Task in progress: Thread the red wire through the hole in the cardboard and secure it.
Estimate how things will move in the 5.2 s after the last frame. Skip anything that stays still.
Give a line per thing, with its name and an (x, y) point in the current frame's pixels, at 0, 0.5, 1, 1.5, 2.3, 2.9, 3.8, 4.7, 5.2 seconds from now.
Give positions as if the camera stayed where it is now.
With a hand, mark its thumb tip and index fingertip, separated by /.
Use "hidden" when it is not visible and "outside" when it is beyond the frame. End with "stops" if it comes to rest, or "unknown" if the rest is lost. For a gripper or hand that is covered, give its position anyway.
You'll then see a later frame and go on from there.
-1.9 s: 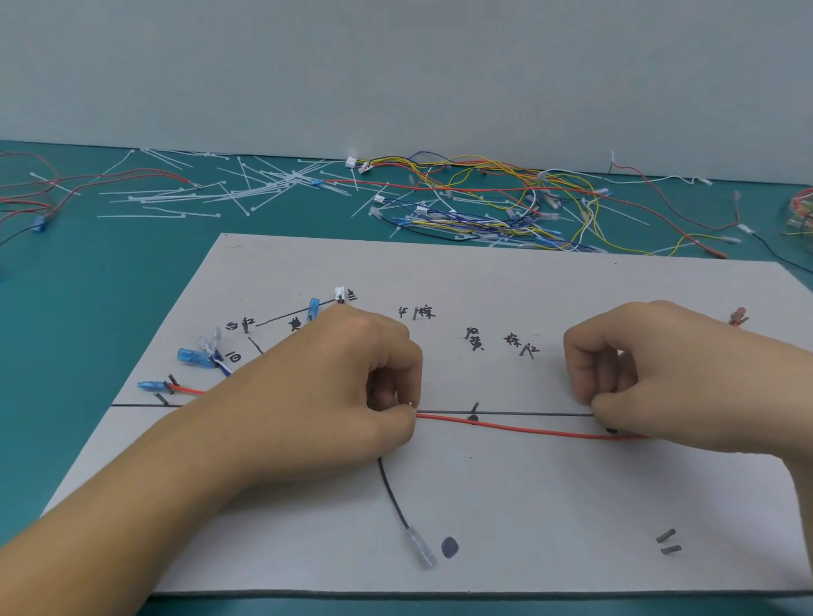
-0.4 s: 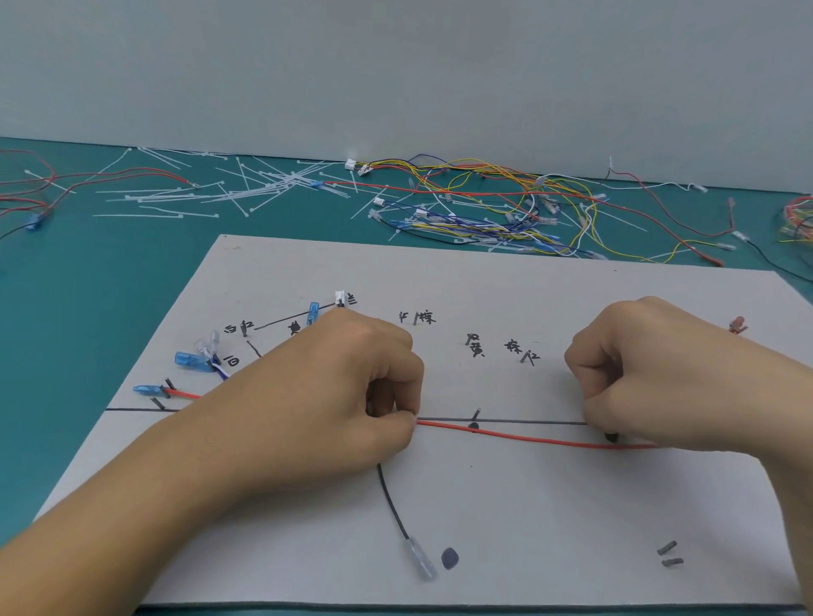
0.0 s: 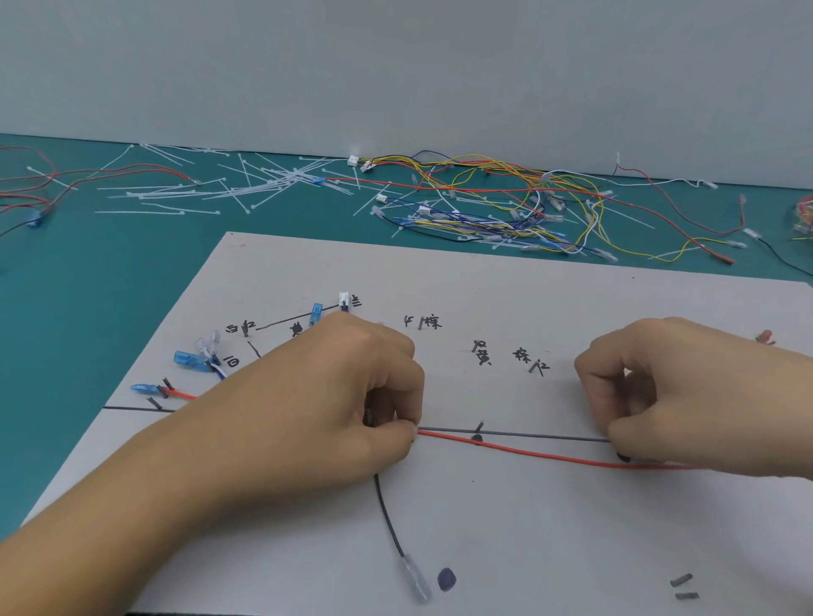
red wire with blue and red terminals: (478, 442) (475, 423) (476, 418) (476, 417) (469, 415) (458, 410) (461, 407) (468, 412) (467, 412)
left hand: (399, 430)/(402, 448) (408, 409)/(408, 420) (407, 404)/(405, 422) (402, 399)/(405, 415) (330, 289)/(336, 309) (335, 284)/(307, 324) (411, 418)/(407, 403) (399, 405)/(406, 406) (397, 402)/(406, 404)
right hand: (634, 435)/(601, 427) (631, 428)/(600, 406) (624, 416)/(606, 398) (617, 407)/(607, 397) (574, 363)/(566, 357) (474, 415)/(461, 415) (483, 420)/(466, 399) (489, 322)/(471, 295) (489, 304)/(493, 301)

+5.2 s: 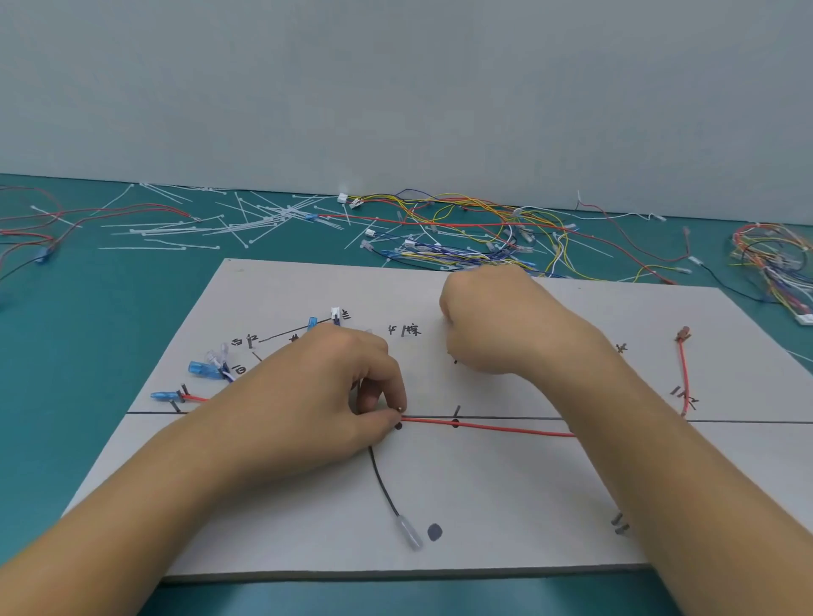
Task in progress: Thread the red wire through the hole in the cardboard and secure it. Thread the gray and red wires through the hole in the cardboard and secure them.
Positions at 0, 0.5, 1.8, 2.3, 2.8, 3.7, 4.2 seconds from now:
joined red and gray wires with blue connector: hidden hidden hidden hidden (250, 154) (393, 228) (476, 191)
right hand: (471, 327)/(474, 324) (487, 320)/(469, 319) unknown

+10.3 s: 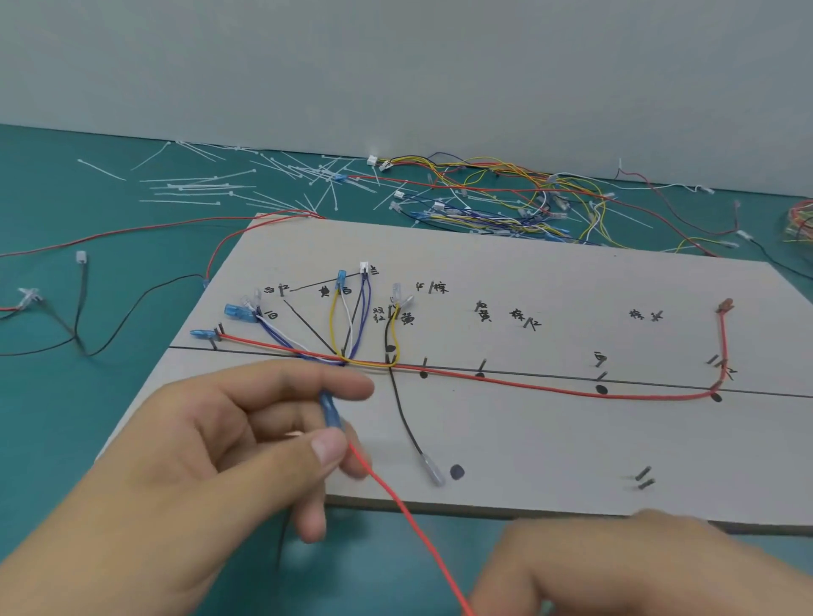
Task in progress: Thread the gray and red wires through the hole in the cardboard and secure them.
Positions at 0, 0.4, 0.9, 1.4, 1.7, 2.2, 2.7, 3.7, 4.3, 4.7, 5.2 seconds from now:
joined red and gray wires with blue connector: hidden hidden (498, 406) (476, 340) (405, 304) (439, 331) (436, 326) (443, 373) (445, 347) (429, 325) (407, 324)

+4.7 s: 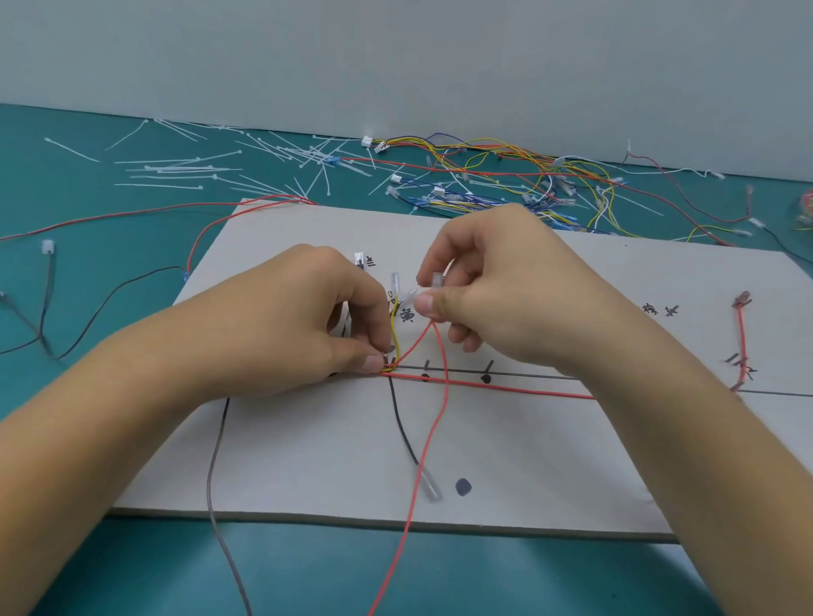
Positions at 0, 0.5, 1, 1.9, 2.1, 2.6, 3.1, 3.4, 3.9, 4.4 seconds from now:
joined red and gray wires with blue connector: (432, 324) (408, 322) (407, 331) (412, 373) (406, 340) (398, 378) (409, 328) (407, 322) stops
left hand: (382, 362)/(384, 353) (382, 369)/(415, 315) (378, 364)/(422, 335) (421, 363)/(417, 333) (430, 373)/(413, 334) (440, 337)/(403, 333) (408, 351)/(408, 321) (407, 336)/(403, 314) (377, 308)/(369, 288) (356, 295)/(367, 299)
right hand: (418, 299)/(428, 287) (427, 287)/(427, 283) (406, 284)/(428, 281) (427, 299)/(401, 286) (431, 301)/(404, 283) (432, 301)/(411, 286) (423, 300)/(411, 288) (420, 301)/(410, 288) (413, 296)/(409, 287) (408, 295)/(413, 289)

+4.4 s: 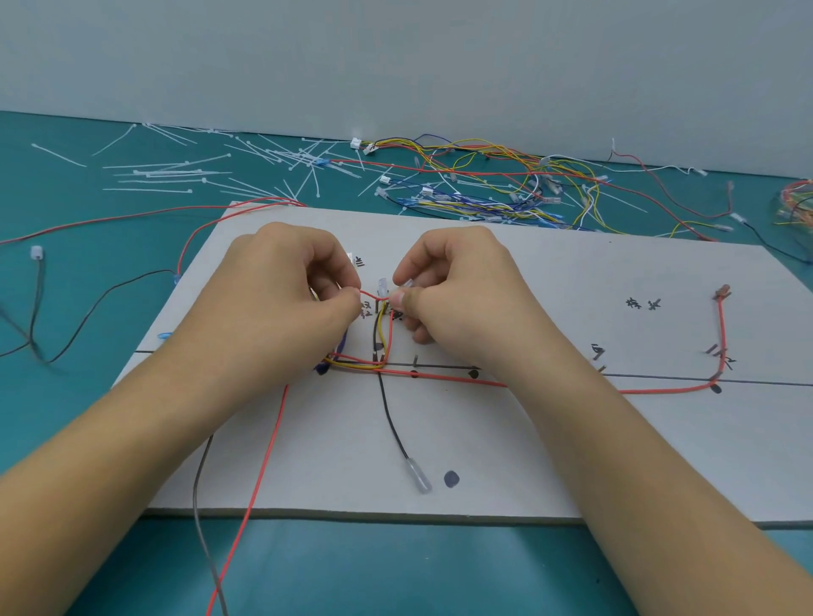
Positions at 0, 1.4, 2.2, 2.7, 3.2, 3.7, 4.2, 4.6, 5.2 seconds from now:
joined red and gray wires with blue connector: (390, 318) (390, 333) (391, 339) (411, 363) (420, 363) (418, 366) (420, 367) (426, 372) (439, 365)
left hand: (345, 294)/(355, 298) (375, 371)/(384, 358) (386, 366)/(378, 358) (385, 358)/(372, 357) (388, 363)/(376, 350) (388, 365)/(378, 348) (387, 371)/(401, 348) (395, 373)/(413, 361) (416, 376)/(414, 376)
right hand: (396, 293)/(401, 287) (408, 288)/(397, 283) (421, 384)/(428, 383) (512, 350)/(507, 360) (567, 358)/(570, 366) (609, 377)/(609, 375) (598, 364)/(619, 380) (613, 374)/(619, 384) (622, 370)/(624, 383)

